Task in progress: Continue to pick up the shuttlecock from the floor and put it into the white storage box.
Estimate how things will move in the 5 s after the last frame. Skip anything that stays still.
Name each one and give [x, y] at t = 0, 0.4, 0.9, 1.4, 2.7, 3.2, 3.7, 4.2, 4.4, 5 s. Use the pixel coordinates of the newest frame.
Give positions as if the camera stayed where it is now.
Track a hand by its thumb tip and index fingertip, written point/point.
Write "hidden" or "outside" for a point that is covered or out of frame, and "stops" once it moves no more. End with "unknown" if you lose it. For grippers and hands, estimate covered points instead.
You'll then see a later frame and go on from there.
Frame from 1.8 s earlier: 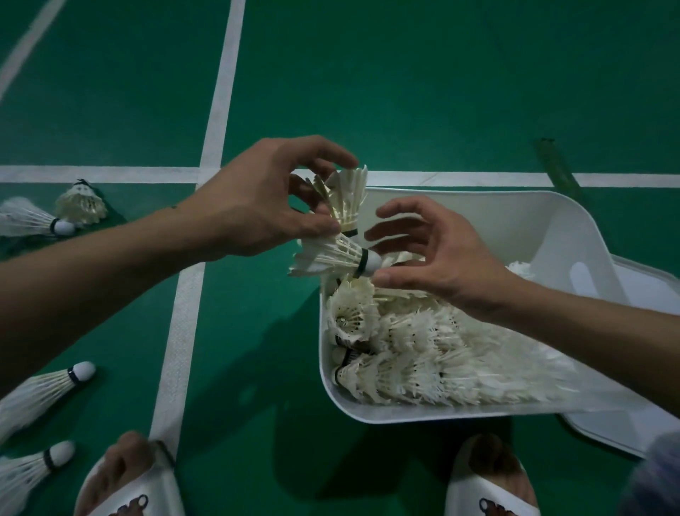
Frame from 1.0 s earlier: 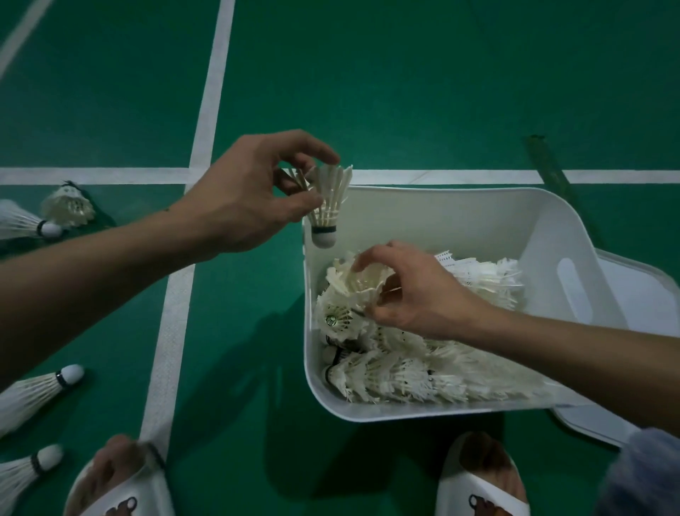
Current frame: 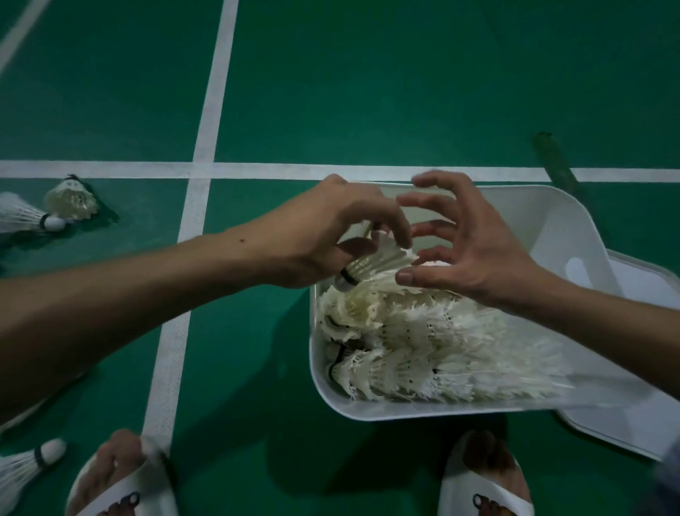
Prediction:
white feather shuttlecock: [372, 263] [398, 278] [370, 295] hidden hidden hidden hidden hidden hidden hidden
white feather shuttlecock: [51, 380] [51, 380] [51, 380] [51, 380] [75, 390] [101, 327] [296, 198] [426, 275] [404, 291] [394, 296]
white feather shuttlecock: [9, 407] [9, 407] [9, 407] [9, 407] [28, 402] [45, 337] [204, 146] [375, 167] [381, 179] [411, 203]
white feather shuttlecock: [23, 468] [23, 468] [23, 468] [23, 468] [23, 468] [29, 402] [177, 217] [340, 217] [346, 223] [374, 241]
left hand: [378, 245]/[408, 239] [382, 255]/[411, 234] [348, 255]/[368, 231] [192, 279]/[203, 240] [10, 446]/[18, 384] [23, 382]/[34, 324] [199, 200]/[196, 112] [373, 212]/[386, 144] [393, 225]/[396, 159] [405, 245]/[433, 181]
right hand: [397, 282]/[407, 192] [395, 308]/[386, 240] [373, 349]/[364, 264] [218, 230]/[223, 189] [51, 400]/[29, 370] [72, 336]/[57, 311] [276, 214]/[310, 178] [415, 290]/[425, 233] [394, 310]/[398, 255] [430, 304]/[427, 245]

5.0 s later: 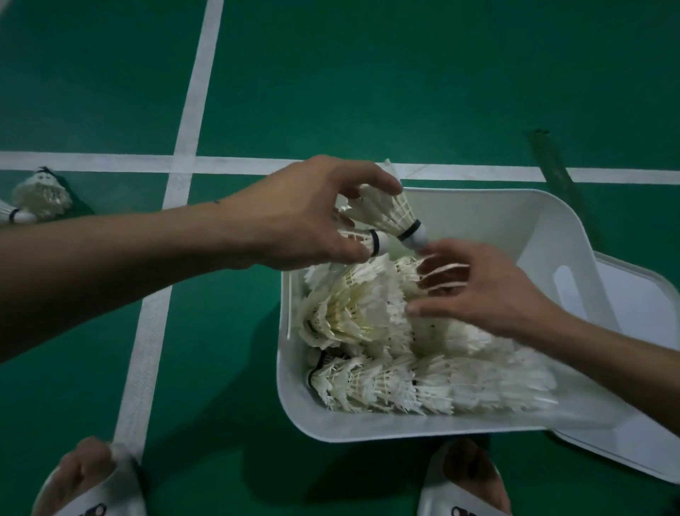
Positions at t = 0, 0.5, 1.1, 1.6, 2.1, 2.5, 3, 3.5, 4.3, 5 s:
white feather shuttlecock: [388, 211] [442, 252] [414, 307] [408, 309] [408, 309] hidden hidden hidden hidden hidden
white feather shuttlecock: [348, 249] [391, 269] [362, 252] [414, 259] [452, 238] [474, 262] [445, 304] [428, 313] hidden hidden
left hand: [381, 255]/[412, 186] [396, 285]/[458, 212] [364, 264]/[380, 237] [412, 271]/[443, 249] [449, 267]/[463, 214] [411, 330]/[436, 259] [389, 333]/[427, 274] [372, 325]/[434, 290] [356, 226]/[363, 177] outside
right hand: [408, 316]/[410, 251] [422, 269]/[429, 191] [403, 347]/[405, 271] [438, 317]/[429, 243] [447, 257]/[453, 234] [473, 267]/[476, 239] [426, 339]/[412, 274] [429, 341]/[416, 286] [371, 236]/[375, 186] [39, 203]/[37, 165]

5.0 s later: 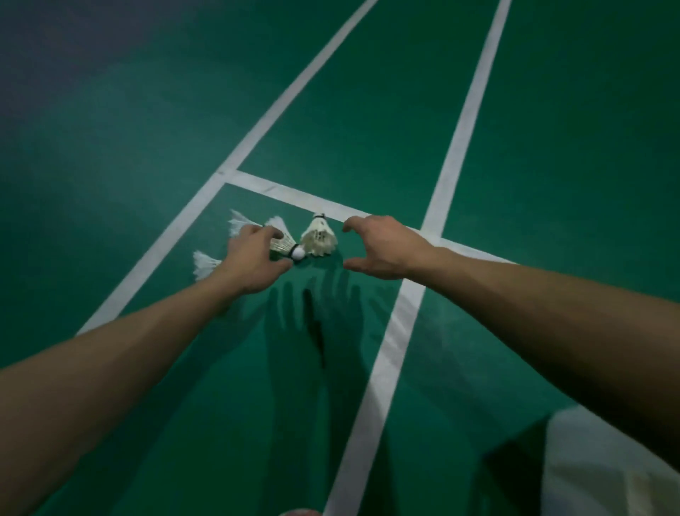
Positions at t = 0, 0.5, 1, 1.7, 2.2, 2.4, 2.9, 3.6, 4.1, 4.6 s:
yellowish feather shuttlecock: [319, 236] [314, 237] [315, 244] [308, 250] [314, 264] [317, 270] [381, 280] [654, 337] outside outside
white feather shuttlecock: [283, 240] [283, 240] [288, 246] [279, 253] [286, 253] [293, 254] [343, 264] [603, 322] outside outside
white feather shuttlecock: [243, 226] [243, 226] [246, 234] [249, 245] [251, 229] [262, 222] [332, 217] [601, 256] outside outside
white feather shuttlecock: [206, 266] [206, 266] [206, 266] [214, 269] [244, 247] [252, 244] [307, 238] [588, 285] outside outside
left hand: [292, 263]/[281, 238] [272, 241]/[256, 206] [281, 250]/[286, 217] [251, 283]/[234, 231] [269, 257]/[262, 224] [277, 248]/[268, 219] [334, 252]/[337, 225] [576, 283]/[586, 275] outside outside
right hand: [342, 262]/[344, 226] [300, 263]/[300, 224] [306, 252]/[296, 221] [285, 274]/[270, 231] [285, 263]/[283, 229] [292, 259]/[298, 232] [349, 264]/[360, 260] [630, 358]/[649, 305] outside outside

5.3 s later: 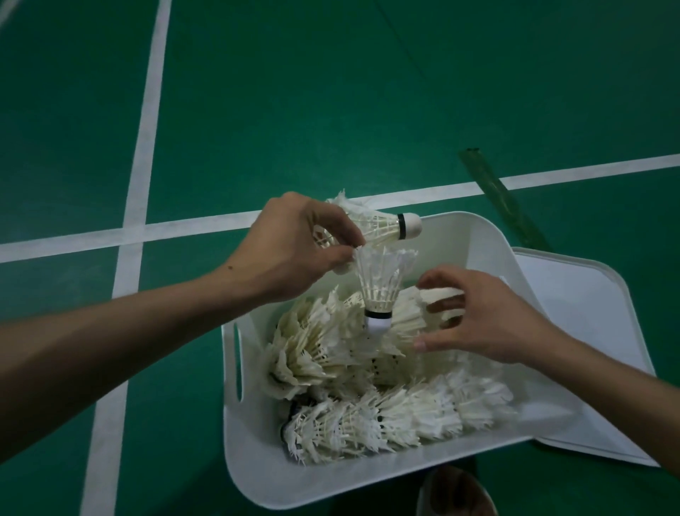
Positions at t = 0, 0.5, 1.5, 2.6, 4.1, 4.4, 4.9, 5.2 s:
white feather shuttlecock: [380, 284] [420, 289] [416, 318] hidden hidden hidden hidden hidden
white feather shuttlecock: [374, 223] [406, 223] [398, 231] [446, 278] [443, 305] [440, 309] hidden hidden
white feather shuttlecock: [327, 240] [357, 239] [346, 241] [411, 261] hidden hidden [426, 292] [460, 298]
left hand: [359, 251]/[370, 243] [398, 249]/[401, 240] [384, 254]/[388, 248] [444, 263]/[452, 250] [400, 303]/[446, 297] [395, 296]/[446, 295] [425, 309]/[503, 265] [476, 317]/[538, 253]
right hand: [410, 351]/[411, 288] [423, 299]/[443, 244] [427, 346]/[420, 291] [444, 304]/[447, 240] [438, 311]/[440, 280] [436, 312]/[432, 282] [451, 307]/[459, 258] [452, 316]/[459, 249]

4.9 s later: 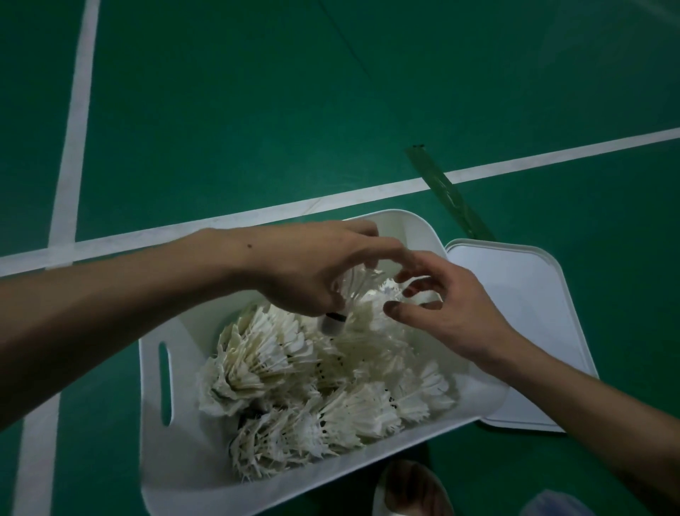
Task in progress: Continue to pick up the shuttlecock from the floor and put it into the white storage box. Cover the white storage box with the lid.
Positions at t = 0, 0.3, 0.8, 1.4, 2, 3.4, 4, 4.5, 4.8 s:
white feather shuttlecock: [348, 293] [382, 296] [407, 278] [414, 277] [411, 280] [398, 308] [396, 305] hidden hidden
left hand: [353, 308]/[422, 260] [398, 312]/[451, 246] [350, 363]/[388, 287] [348, 351]/[387, 295] [321, 330]/[350, 279] [280, 379]/[342, 298] [345, 313]/[379, 264] [495, 244]/[503, 216] [498, 266]/[507, 240]
right hand: [381, 304]/[388, 255] [377, 314]/[386, 246] [400, 278]/[404, 251] [412, 279]/[407, 256] [406, 277]/[412, 254] [376, 330]/[379, 291] [412, 292]/[420, 255] [519, 322]/[548, 303] [532, 379]/[567, 364]

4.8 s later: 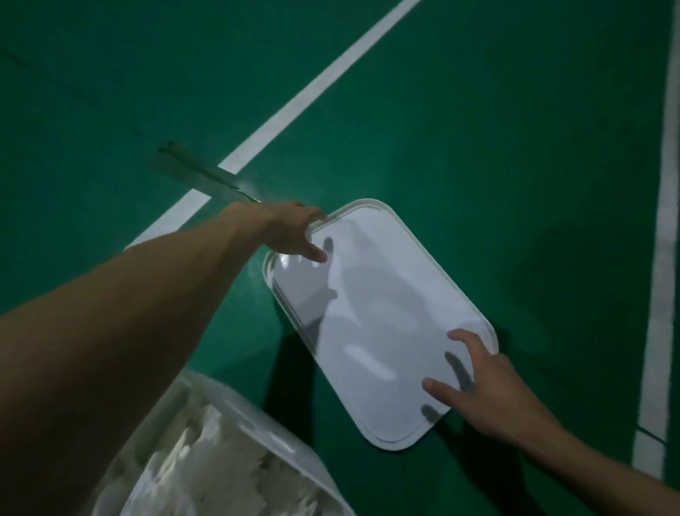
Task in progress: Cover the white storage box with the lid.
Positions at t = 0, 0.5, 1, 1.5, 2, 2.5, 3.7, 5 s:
white plastic box lid: [379, 321] [367, 304] [327, 252] [201, 256] [109, 330] outside outside outside
left hand: [327, 258]/[324, 214] [323, 254]/[321, 201] [264, 213]/[229, 170] outside outside outside outside outside
right hand: [418, 380]/[440, 327] [403, 359]/[434, 315] [402, 259]/[472, 202] [386, 175]/[385, 210] [312, 293]/[305, 213] [229, 328]/[241, 245] [181, 509]/[160, 396] [57, 467]/[55, 371]

